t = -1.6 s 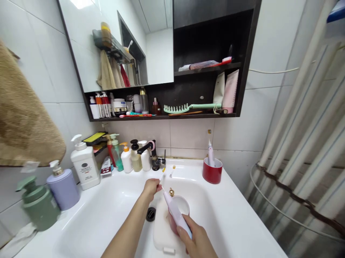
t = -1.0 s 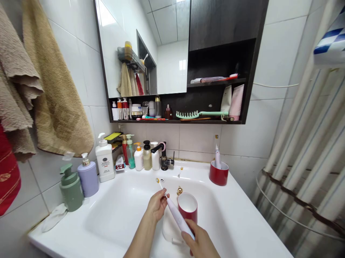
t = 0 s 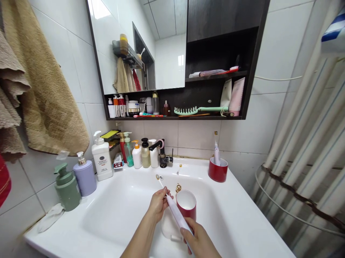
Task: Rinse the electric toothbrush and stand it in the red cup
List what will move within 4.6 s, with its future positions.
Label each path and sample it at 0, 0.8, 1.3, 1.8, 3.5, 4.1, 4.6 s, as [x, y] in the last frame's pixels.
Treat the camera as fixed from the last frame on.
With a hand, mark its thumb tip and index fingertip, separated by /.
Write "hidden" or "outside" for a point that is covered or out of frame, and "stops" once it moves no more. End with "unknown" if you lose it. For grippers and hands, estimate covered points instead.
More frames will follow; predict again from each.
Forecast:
pink-blue electric toothbrush handle: [179, 217] [180, 217] [180, 215] [180, 216] [191, 210] [207, 232] [209, 227]
white toothbrush head: [160, 182] [163, 180] [163, 179] [163, 178] [183, 165] [221, 186] [224, 184]
left hand: [168, 187]/[169, 192] [168, 187]/[170, 191] [170, 187]/[171, 191] [169, 186]/[170, 191] [189, 199]/[194, 203] [201, 221]/[207, 232] [207, 229]/[205, 236]
right hand: [182, 228]/[177, 223] [181, 224]/[178, 219] [181, 224]/[179, 216] [180, 223]/[177, 214] [190, 206]/[182, 204] [212, 192]/[207, 199] [213, 191]/[210, 198]

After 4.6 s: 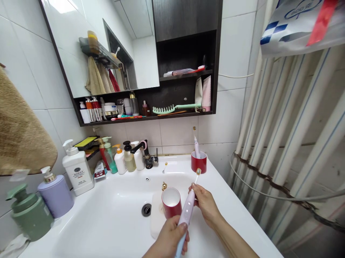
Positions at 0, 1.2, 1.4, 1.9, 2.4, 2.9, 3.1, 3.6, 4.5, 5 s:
pink-blue electric toothbrush handle: [184, 221] [171, 187] [176, 179] [181, 153] [184, 151] stops
pink-blue electric toothbrush handle: [197, 152] [197, 152] [197, 152] [197, 152] [197, 152] [197, 152] [197, 152] [197, 152] [181, 192] [157, 194]
red cup with gold ornament: [171, 204] [175, 204] [180, 196] [184, 164] [183, 162] stops
red cup with gold ornament: [199, 163] [199, 163] [199, 163] [199, 163] [199, 163] [199, 163] [199, 163] [199, 160] [178, 202] [167, 206]
white toothbrush head: [197, 176] [172, 162] [178, 153] [181, 133] [189, 133] stops
white toothbrush head: [195, 133] [195, 133] [195, 133] [195, 133] [195, 133] [195, 133] [195, 133] [195, 133] [186, 166] [150, 171]
left hand: [186, 222]/[187, 228] [171, 207]/[176, 204] [177, 195]/[180, 193] [183, 162]/[185, 163] [181, 162]/[179, 152] [178, 156]/[164, 142] [158, 148]/[172, 160] [163, 181]/[171, 200] [162, 199]/[163, 200] [158, 198]/[157, 190]
right hand: [192, 183]/[190, 191] [171, 185]/[168, 179] [176, 175]/[174, 171] [190, 164]/[188, 161] [189, 163]/[191, 155] [179, 159]/[184, 141] [187, 151]/[179, 161] [188, 159]/[191, 166] [180, 203]/[180, 202] [166, 206]/[165, 201]

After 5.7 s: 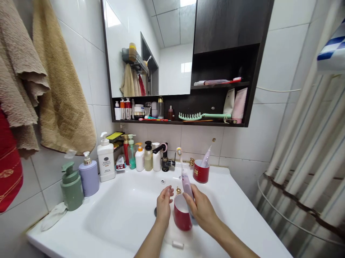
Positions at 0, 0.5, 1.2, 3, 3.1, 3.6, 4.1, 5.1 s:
pink-blue electric toothbrush handle: [188, 191] [186, 216] [184, 218] hidden [192, 211] [188, 217] [189, 217] [192, 213]
white toothbrush head: [182, 173] [182, 173] [182, 173] [180, 169] [174, 171] [168, 183] [169, 182] [173, 181]
white toothbrush head: [181, 158] [169, 184] [168, 184] hidden [179, 171] stops
left hand: [169, 188]/[172, 186] [175, 191]/[176, 193] [172, 190]/[173, 193] [181, 175]/[182, 177] [178, 178]/[178, 180] [175, 186]/[174, 190] [177, 186]/[174, 192] [182, 188]/[181, 191]
right hand: [184, 194]/[183, 194] [185, 220]/[185, 227] [182, 219]/[183, 231] unknown

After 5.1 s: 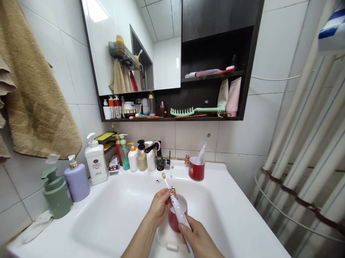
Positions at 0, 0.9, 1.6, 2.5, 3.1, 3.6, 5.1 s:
pink-blue electric toothbrush handle: [182, 217] [183, 216] [182, 219] [181, 220] [184, 218] [183, 220] [176, 194]
white toothbrush head: [166, 181] [167, 180] [167, 182] [166, 182] [169, 180] [167, 182] [176, 168]
left hand: [173, 190]/[172, 192] [175, 191]/[175, 194] [174, 189]/[175, 196] [173, 188]/[174, 194] [176, 191]/[179, 198] [174, 190]/[176, 197] [176, 222]/[183, 218]
right hand: [178, 220]/[178, 228] [178, 221]/[177, 225] [178, 220]/[177, 229] [177, 220]/[178, 230] [179, 219]/[177, 223] [179, 221]/[177, 227] [172, 193]/[172, 196]

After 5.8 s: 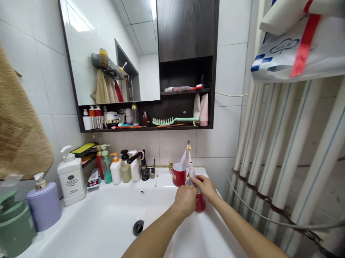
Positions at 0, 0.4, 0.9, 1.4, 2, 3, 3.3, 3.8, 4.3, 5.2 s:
pink-blue electric toothbrush handle: [182, 163] [182, 163] [182, 163] [168, 193] [166, 194] [166, 226] [165, 226] [164, 226] [163, 225] [164, 232]
pink-blue electric toothbrush handle: [192, 177] [195, 167] [192, 167] stops
red cup with gold ornament: [179, 175] [179, 175] [180, 177] [168, 210] [163, 221] stops
red cup with gold ornament: [197, 197] [196, 183] [194, 181] stops
white toothbrush head: [187, 145] [187, 145] [187, 145] [170, 168] [173, 161] [148, 192] [145, 191] stops
white toothbrush head: [190, 154] [196, 147] [192, 146] stops
left hand: [196, 197]/[200, 196] [197, 182]/[199, 179] [179, 176]/[180, 175] [165, 215]/[168, 212] [158, 228]/[163, 226] [154, 200]/[154, 204] [152, 200]/[152, 203] [150, 199]/[151, 201] stops
right hand: [192, 177]/[191, 178] [196, 167]/[196, 167] [195, 163]/[197, 161] [166, 192]/[165, 191] [164, 186]/[165, 181] [161, 227]/[158, 227] [157, 226]/[154, 229] [159, 226]/[154, 226] [157, 225]/[156, 227] [158, 225]/[157, 235]

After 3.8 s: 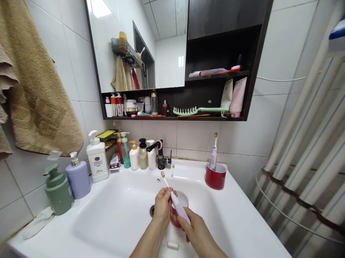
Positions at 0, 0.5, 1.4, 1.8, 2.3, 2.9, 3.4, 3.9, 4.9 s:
white toothbrush head: [165, 179] [164, 179] [164, 180] [164, 172] [179, 166] [178, 171] stops
white toothbrush head: [173, 170] [173, 170] [173, 170] [173, 170] [172, 170] [171, 170] [165, 180] stops
left hand: [172, 188]/[172, 190] [171, 188]/[170, 190] [170, 188]/[169, 189] [165, 178]/[166, 180] [180, 171]/[179, 170] [173, 176]/[171, 177] [170, 184]/[169, 188] [171, 184]/[169, 189] [174, 186]/[170, 191]
right hand: [181, 215]/[175, 214] [180, 214]/[178, 215] [180, 214]/[179, 223] [184, 216]/[181, 224] unknown

